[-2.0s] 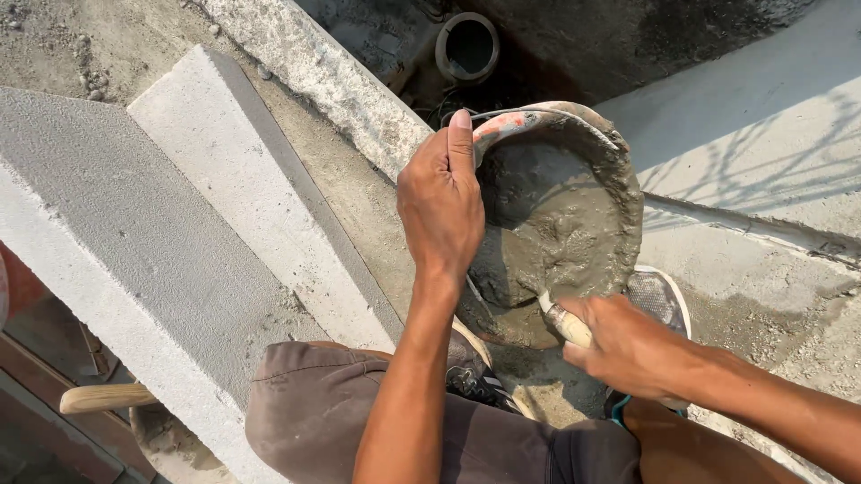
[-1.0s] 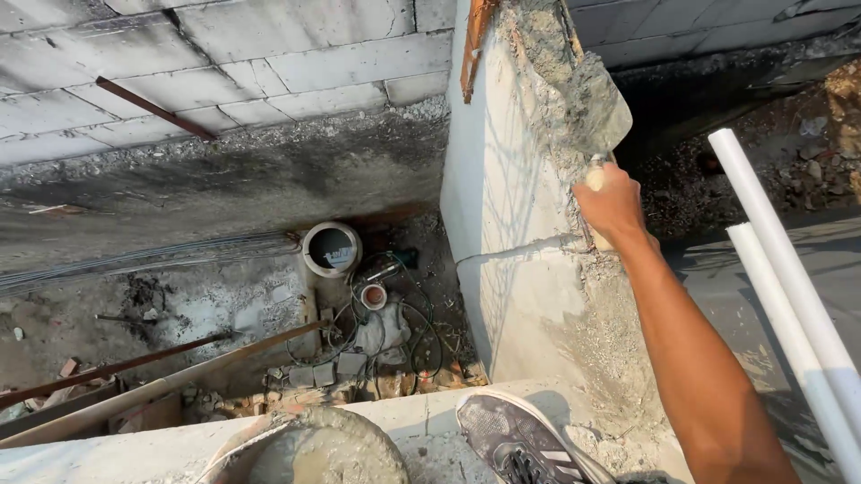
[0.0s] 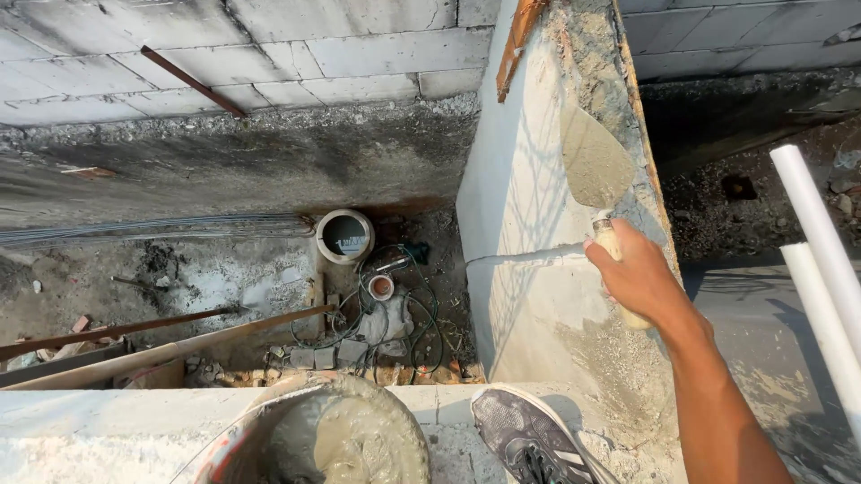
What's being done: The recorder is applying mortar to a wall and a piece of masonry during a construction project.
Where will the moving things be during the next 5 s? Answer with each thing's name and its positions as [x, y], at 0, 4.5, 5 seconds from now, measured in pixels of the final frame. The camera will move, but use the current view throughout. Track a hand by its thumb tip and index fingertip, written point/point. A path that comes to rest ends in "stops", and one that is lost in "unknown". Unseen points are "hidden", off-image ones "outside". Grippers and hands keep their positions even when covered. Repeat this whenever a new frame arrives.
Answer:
pointed trowel with pale wooden handle: [603, 215] outside [633, 83]
right hand: [586, 248]/[600, 238] [623, 24]/[631, 17] [633, 129]/[640, 116]

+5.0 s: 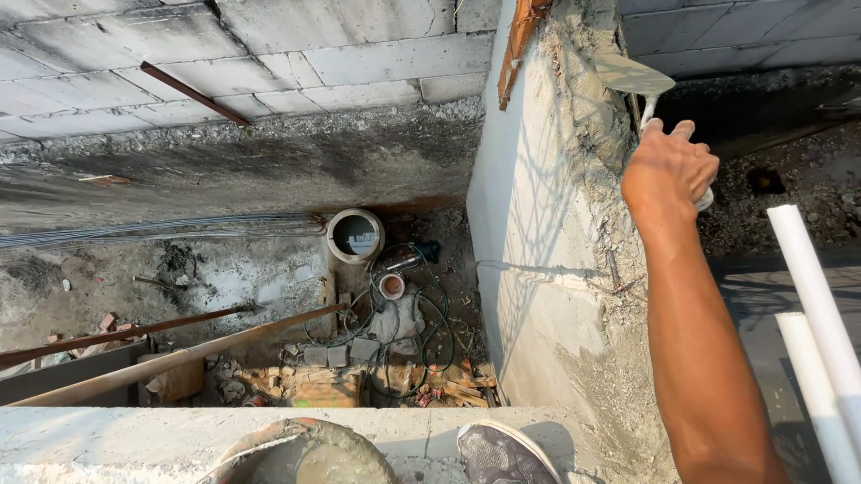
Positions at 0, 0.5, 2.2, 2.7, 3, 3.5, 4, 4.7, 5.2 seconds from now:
pointed trowel with pale wooden handle: [650, 105] [441, 388] [563, 353] [639, 229] [649, 286] outside outside outside outside
right hand: [650, 157]/[658, 142] [482, 462]/[477, 399] [558, 393]/[560, 385] [616, 265]/[636, 249] [633, 325]/[649, 312] outside outside outside outside

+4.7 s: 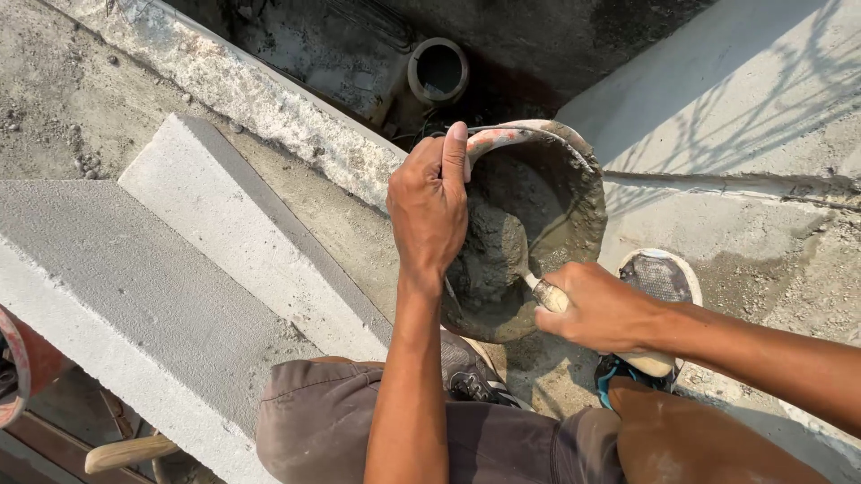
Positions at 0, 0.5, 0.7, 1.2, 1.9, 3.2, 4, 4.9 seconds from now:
orange bucket of thick mortar: [522, 229] [502, 244] [507, 240] [519, 236] [484, 221] [528, 248] [514, 235] [511, 230]
pointed trowel with pale wooden handle: [530, 280] [568, 260] [569, 264] [543, 292] outside [562, 274] [744, 278] outside
left hand: [460, 129]/[466, 176] [451, 142]/[462, 180] [456, 137]/[467, 165] [442, 121]/[447, 179] [396, 126]/[403, 176] [452, 149]/[461, 195] [439, 135]/[439, 186] [433, 128]/[433, 184]
right hand: [538, 317]/[550, 292] [586, 289]/[616, 280] [582, 293]/[597, 276] [566, 330]/[572, 323] [851, 258]/outside [591, 299]/[594, 304] [728, 314]/[724, 315] outside

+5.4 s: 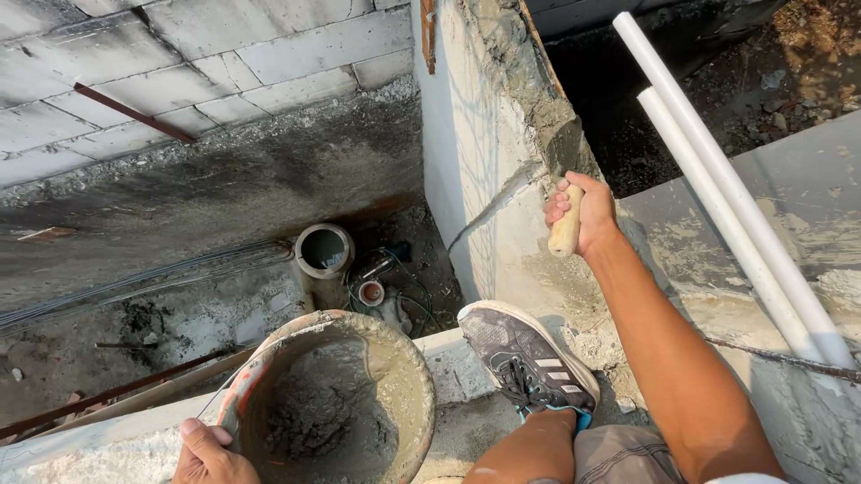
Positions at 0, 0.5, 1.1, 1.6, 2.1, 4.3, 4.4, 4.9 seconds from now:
orange bucket of thick mortar: [327, 403] [321, 411] [303, 425] [286, 460] [283, 467] hidden hidden hidden
pointed trowel with pale wooden handle: [566, 177] [532, 52] [565, 161] [581, 223] [498, 253] [502, 61] [475, 52] [537, 148]
left hand: [183, 422]/[228, 440] [184, 438]/[233, 457] [179, 427]/[225, 445] [171, 440]/[219, 458] [173, 442]/[224, 458] unknown
right hand: [569, 173]/[568, 186] [535, 50]/[540, 66] [570, 147]/[579, 165] [583, 207]/[592, 221] [523, 283]/[538, 259] [504, 100]/[518, 78] [475, 86]/[487, 77] [527, 174]/[537, 172]

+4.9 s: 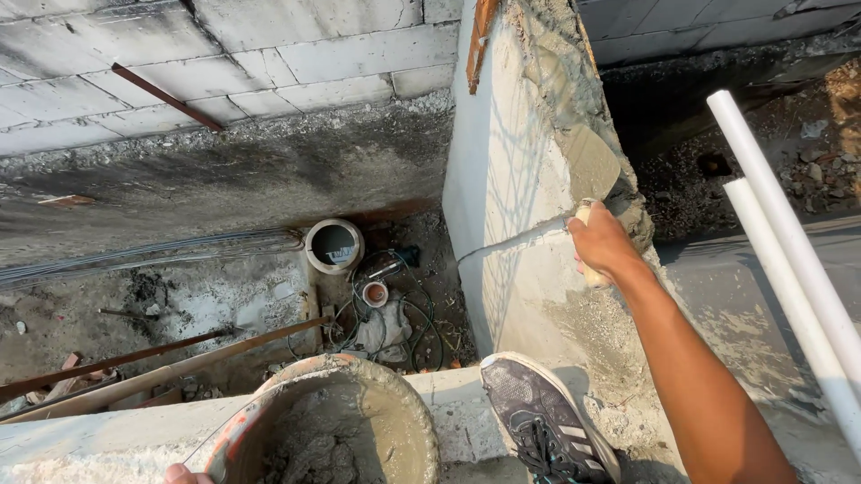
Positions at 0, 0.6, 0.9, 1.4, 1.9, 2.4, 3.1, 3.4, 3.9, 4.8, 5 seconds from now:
orange bucket of thick mortar: hidden [315, 450] outside outside outside outside stops
pointed trowel with pale wooden handle: [588, 199] [504, 253] [404, 440] outside stops
right hand: [570, 222]/[580, 221] [531, 291]/[533, 257] [431, 449]/[414, 390] [337, 398]/[343, 430] outside [309, 452]/[315, 427] outside outside outside outside outside

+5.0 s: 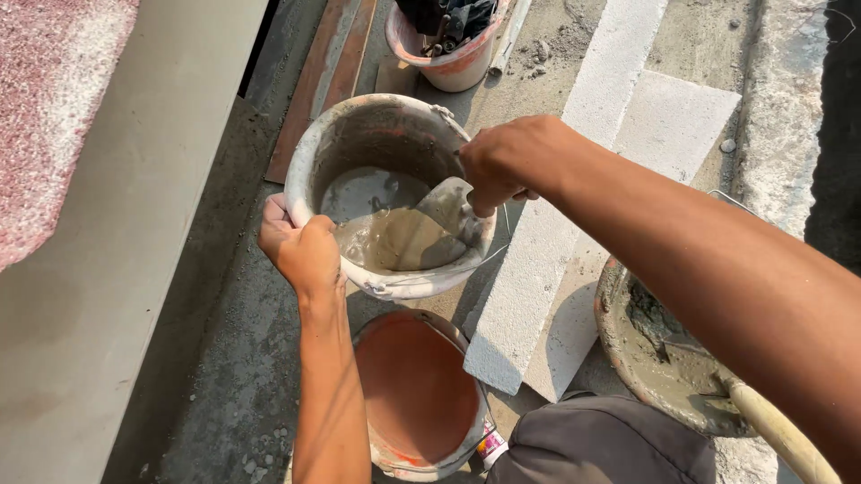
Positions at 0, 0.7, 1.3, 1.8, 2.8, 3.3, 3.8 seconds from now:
whitish bucket of thin mortar: [390, 196] [367, 199] [335, 249] [344, 251] [353, 229] [340, 255] [370, 199]
steel trowel with worn wooden handle: [460, 204] [572, 148] [598, 137] [669, 150] [701, 272] [718, 72] [686, 45]
left hand: [324, 219]/[306, 205] [309, 250]/[292, 239] [289, 302]/[268, 284] [305, 306]/[284, 295] [305, 292]/[292, 283] [300, 308]/[285, 289] [319, 251]/[294, 243]
right hand: [496, 197]/[506, 196] [642, 158]/[679, 147] [689, 125]/[652, 109] [704, 197]/[734, 179] [766, 319]/[754, 279] [765, 75]/[805, 90] [688, 106]/[718, 98]

